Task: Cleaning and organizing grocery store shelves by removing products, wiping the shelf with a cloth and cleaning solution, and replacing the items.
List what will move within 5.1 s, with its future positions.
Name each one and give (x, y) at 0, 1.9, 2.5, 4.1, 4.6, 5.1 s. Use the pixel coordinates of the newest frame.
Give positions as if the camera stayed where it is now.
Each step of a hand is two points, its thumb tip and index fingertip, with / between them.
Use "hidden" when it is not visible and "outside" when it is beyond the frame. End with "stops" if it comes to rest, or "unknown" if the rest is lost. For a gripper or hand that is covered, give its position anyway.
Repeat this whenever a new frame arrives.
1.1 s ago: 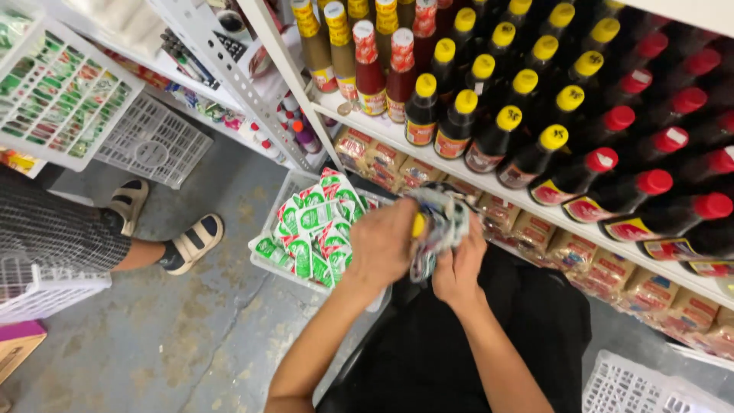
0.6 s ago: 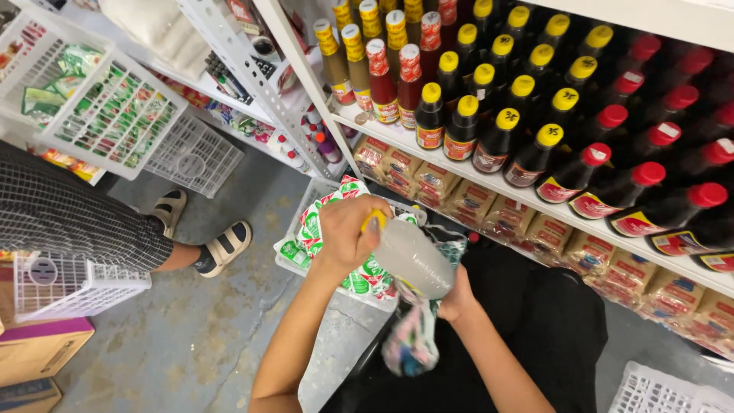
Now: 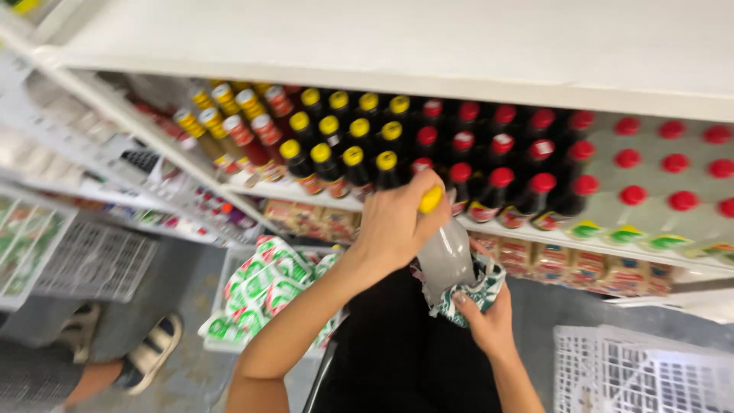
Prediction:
patterned cleaning cloth: (473, 289) outside outside outside outside outside
clear vinegar bottle with yellow cap: (443, 247) hidden outside outside stops
right hand: (456, 294)/(471, 246) outside outside outside outside outside

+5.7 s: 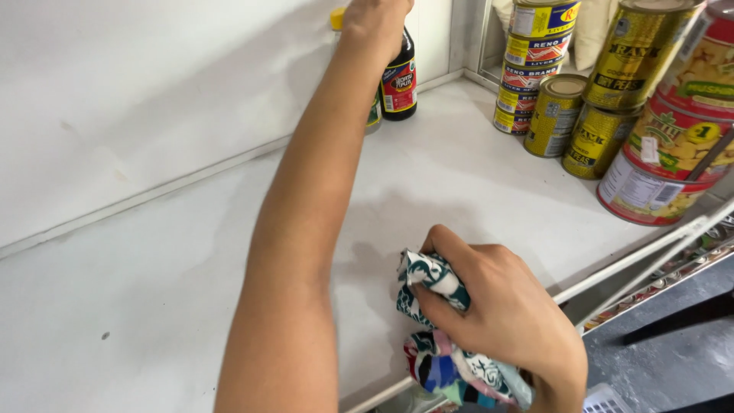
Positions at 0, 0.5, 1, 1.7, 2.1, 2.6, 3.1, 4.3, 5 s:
patterned cleaning cloth: (447, 333) (457, 297) (470, 390) outside outside outside outside outside outside
dark soy sauce bottle with red cap: (399, 76) (409, 92) hidden hidden hidden hidden hidden hidden hidden
left hand: (393, 22)/(399, 12) (370, 131)/(387, 107) outside outside outside outside outside outside outside
right hand: (423, 293)/(427, 256) (424, 257)/(439, 225) (448, 388)/(468, 356) outside outside outside outside outside outside

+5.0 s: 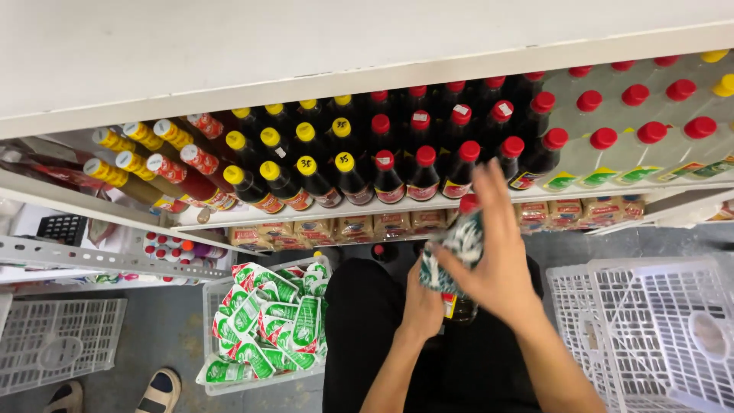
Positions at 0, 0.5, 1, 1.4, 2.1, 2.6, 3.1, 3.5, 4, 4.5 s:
patterned cleaning cloth: (452, 255) (446, 284) (452, 290) (501, 277) (441, 288) (444, 314) (450, 282) (456, 288) (502, 268) outside
dark soy sauce bottle with red cap: (461, 275) (434, 233) (430, 254) (414, 264) (398, 270) (409, 267) (418, 228) (428, 229) (500, 206) outside
left hand: (436, 259)/(453, 252) (409, 252)/(418, 233) (373, 252)/(374, 215) (400, 248)/(390, 238) (369, 261)/(372, 255) (362, 253)/(368, 254) (393, 193)/(372, 174) (409, 187)/(386, 184) (477, 163)/(457, 125) unknown
right hand: (435, 242)/(469, 174) (426, 283)/(438, 240) (430, 288)/(455, 244) (488, 300)/(502, 225) (415, 276)/(412, 205) (450, 237)/(429, 242) (477, 222)/(455, 219) (488, 231)/(464, 224) (573, 210)/(535, 196) outside

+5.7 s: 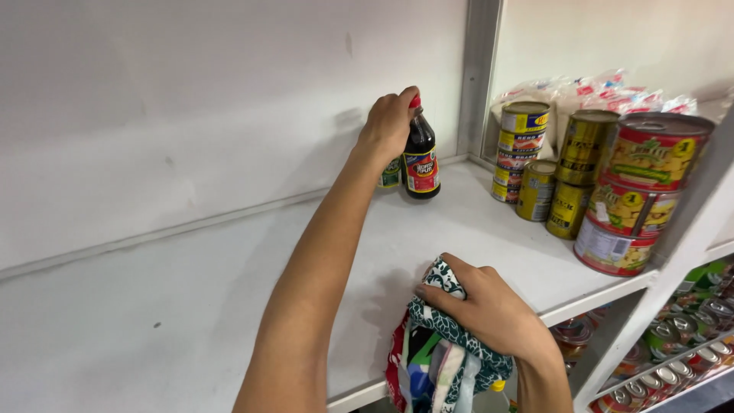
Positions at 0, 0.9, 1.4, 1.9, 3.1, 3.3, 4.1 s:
patterned cleaning cloth: (445, 344) (443, 338) (444, 339) (454, 341) outside outside outside
dark soy sauce bottle with red cap: (420, 155) (433, 161) (436, 160) (436, 160) hidden hidden hidden
left hand: (415, 108)/(415, 100) (428, 129)/(427, 116) (432, 131)/(431, 99) (425, 206)/(431, 192) outside outside outside
right hand: (421, 287)/(438, 278) (421, 300)/(443, 276) (422, 291)/(446, 282) (438, 290)/(461, 277) outside outside outside

